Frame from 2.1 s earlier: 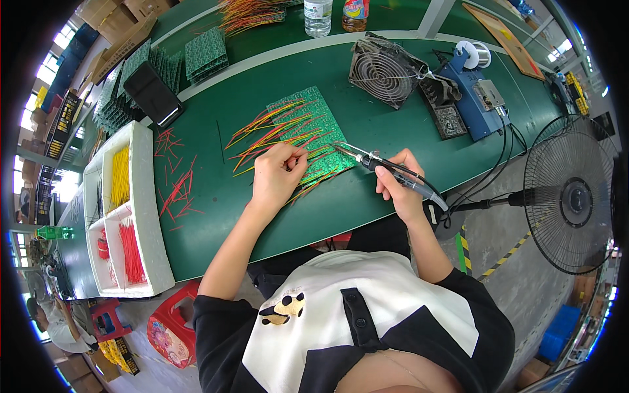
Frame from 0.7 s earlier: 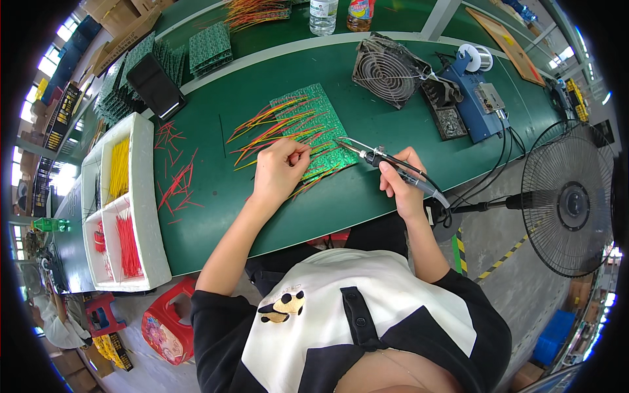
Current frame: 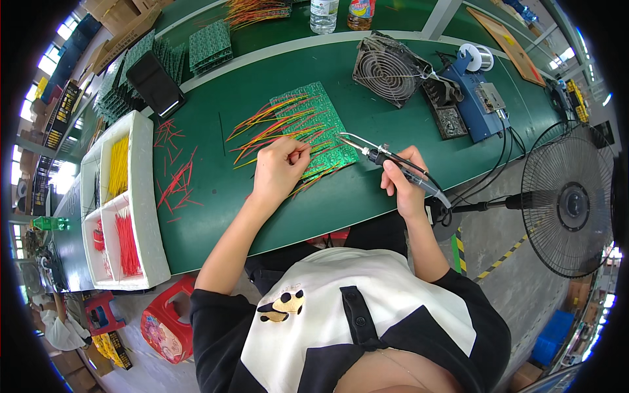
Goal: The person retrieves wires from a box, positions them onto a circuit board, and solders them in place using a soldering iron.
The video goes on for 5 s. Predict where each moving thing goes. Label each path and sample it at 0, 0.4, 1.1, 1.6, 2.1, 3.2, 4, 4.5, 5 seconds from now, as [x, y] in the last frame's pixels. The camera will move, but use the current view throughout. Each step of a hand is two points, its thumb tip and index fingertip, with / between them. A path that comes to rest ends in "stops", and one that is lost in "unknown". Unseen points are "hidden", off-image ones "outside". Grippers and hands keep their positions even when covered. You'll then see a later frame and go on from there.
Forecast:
soldering iron with solder feeder: [395, 165] [411, 155] [424, 156] [424, 155] [414, 164] [394, 184] [400, 182] stops
red wire: hidden hidden [341, 182] [332, 167] [314, 161] stops
left hand: [305, 152]/[303, 151] [305, 151]/[303, 149] [327, 184]/[335, 172] [315, 174]/[327, 161] [309, 163]/[306, 158] [303, 164]/[305, 158] stops
right hand: [387, 161]/[395, 164] [406, 152]/[410, 157] [419, 151]/[422, 157] [419, 151]/[423, 155] [409, 160]/[414, 162] [382, 181]/[392, 183] [392, 179]/[398, 183] unknown

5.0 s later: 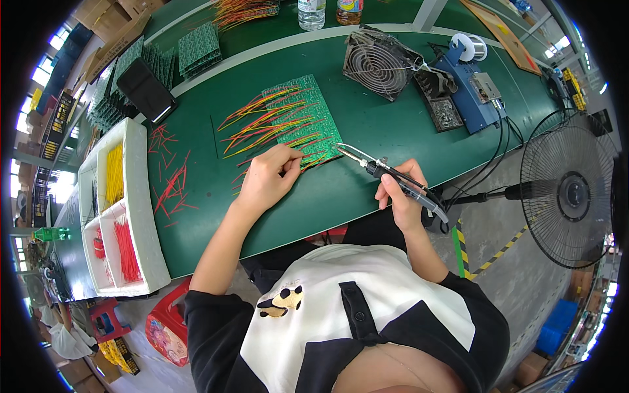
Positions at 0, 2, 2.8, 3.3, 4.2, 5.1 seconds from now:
soldering iron with solder feeder: [394, 177] [422, 144] [421, 143] [422, 143] [424, 138] [428, 137]
red wire: [307, 155] [312, 181] hidden hidden hidden hidden
left hand: [295, 163]/[297, 158] [300, 185]/[298, 183] [320, 176]/[317, 172] [322, 172]/[317, 171] [79, 196]/[80, 194] [79, 186]/[81, 185]
right hand: [384, 176]/[392, 177] [417, 140]/[421, 143] [416, 140]/[419, 144] [418, 139]/[421, 144] [422, 134]/[424, 140] [427, 132]/[429, 141]

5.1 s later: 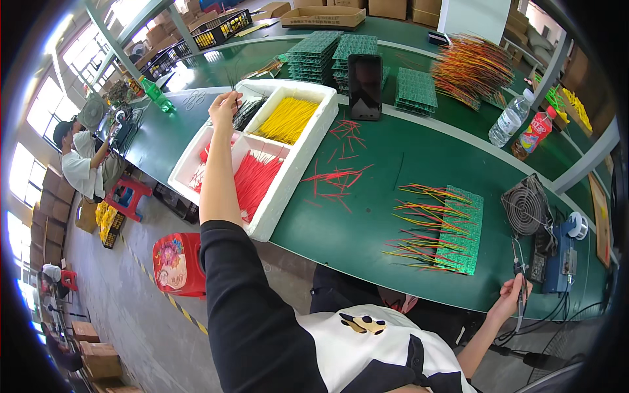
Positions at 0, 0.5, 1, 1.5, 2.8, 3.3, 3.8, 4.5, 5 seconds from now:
soldering iron with solder feeder: [520, 278] [519, 283] [520, 282] [522, 278] [505, 270] [501, 271] [497, 271] [500, 272] [508, 272]
green circuit board panel: [459, 229] [459, 229] [459, 229] [459, 229] [456, 249] stops
bunch of black wires: [233, 90] [340, 61] [457, 157] [442, 172] [458, 213] stops
left hand: [234, 92]/[236, 93] [347, 75]/[343, 84] [461, 175]/[453, 176] [446, 179]/[438, 177] [457, 215]/[458, 211] stops
right hand: [522, 275]/[518, 281] [520, 280]/[518, 284] [522, 276]/[519, 280] [522, 271]/[520, 275] [504, 260]/[503, 265] unknown

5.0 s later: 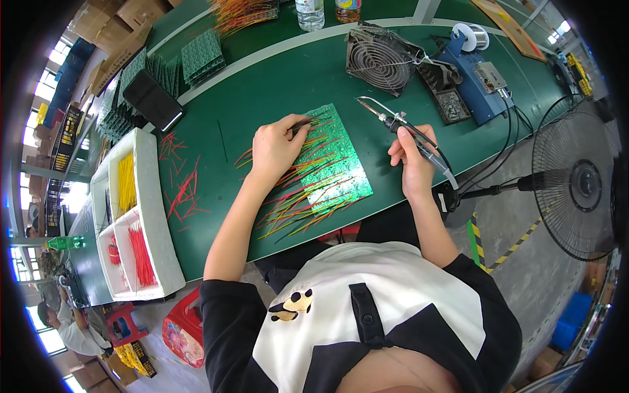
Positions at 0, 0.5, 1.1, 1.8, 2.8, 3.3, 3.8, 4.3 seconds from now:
soldering iron with solder feeder: [410, 137] [396, 141] [395, 143] [426, 136] [399, 145] [394, 145] stops
bunch of black wires: [302, 124] [276, 116] [274, 117] [266, 118] [319, 163] [333, 171] [333, 172] hidden
left hand: [305, 127]/[302, 122] [283, 123]/[281, 119] [285, 124]/[282, 120] [279, 119]/[274, 129] [318, 162]/[314, 163] [321, 175]/[316, 174] [321, 176]/[315, 173] unknown
right hand: [401, 129]/[406, 135] [383, 135]/[389, 138] [381, 136]/[389, 141] [421, 129]/[424, 135] [397, 142]/[404, 146] stops

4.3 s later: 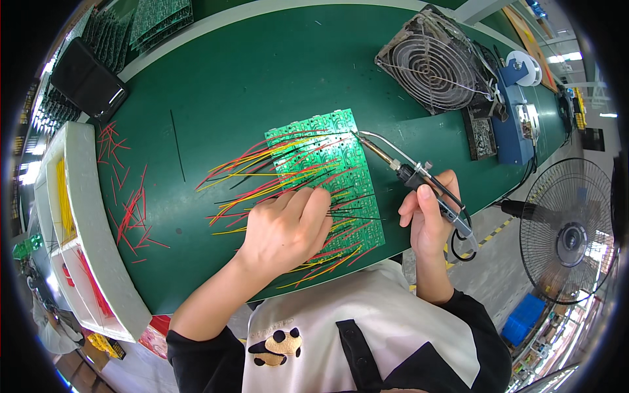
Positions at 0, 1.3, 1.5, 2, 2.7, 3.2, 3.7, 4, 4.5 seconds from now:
soldering iron with solder feeder: [420, 185] [427, 177] [424, 178] [438, 178] [432, 207] [421, 210] [417, 211] [417, 210] [432, 204]
bunch of black wires: hidden [336, 209] [336, 211] [335, 203] [312, 169] [316, 180] stops
right hand: [424, 185]/[429, 188] [435, 175]/[433, 181] [431, 177]/[432, 182] [443, 179]/[441, 183] [434, 203]/[434, 205] [422, 206]/[425, 208] [416, 208]/[422, 210] [415, 209]/[421, 209] [429, 203]/[432, 203]

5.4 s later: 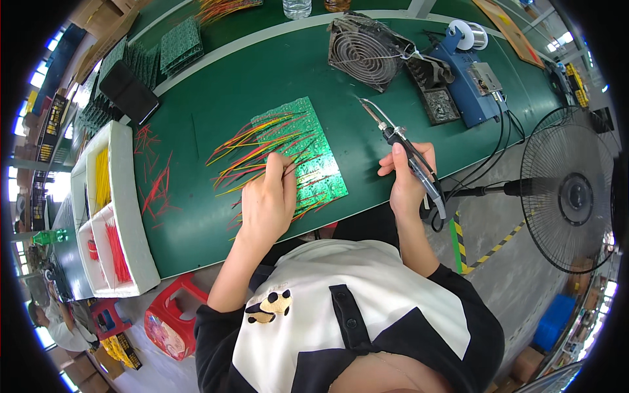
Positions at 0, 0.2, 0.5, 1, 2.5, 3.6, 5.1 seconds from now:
soldering iron with solder feeder: [406, 150] [403, 152] [397, 170] [387, 185] [411, 159] hidden [395, 197]
bunch of black wires: [294, 161] [294, 168] [297, 178] [297, 182] [290, 219] [315, 174] [316, 174]
left hand: [287, 171]/[286, 168] [289, 174]/[288, 171] [289, 181]/[290, 178] [288, 181]/[291, 176] [284, 213]/[285, 208] [307, 184]/[304, 182] [307, 183]/[305, 182]
right hand: [394, 146]/[402, 147] [395, 148]/[403, 149] [392, 168]/[398, 169] [385, 180]/[393, 184] [407, 155]/[412, 159] unknown

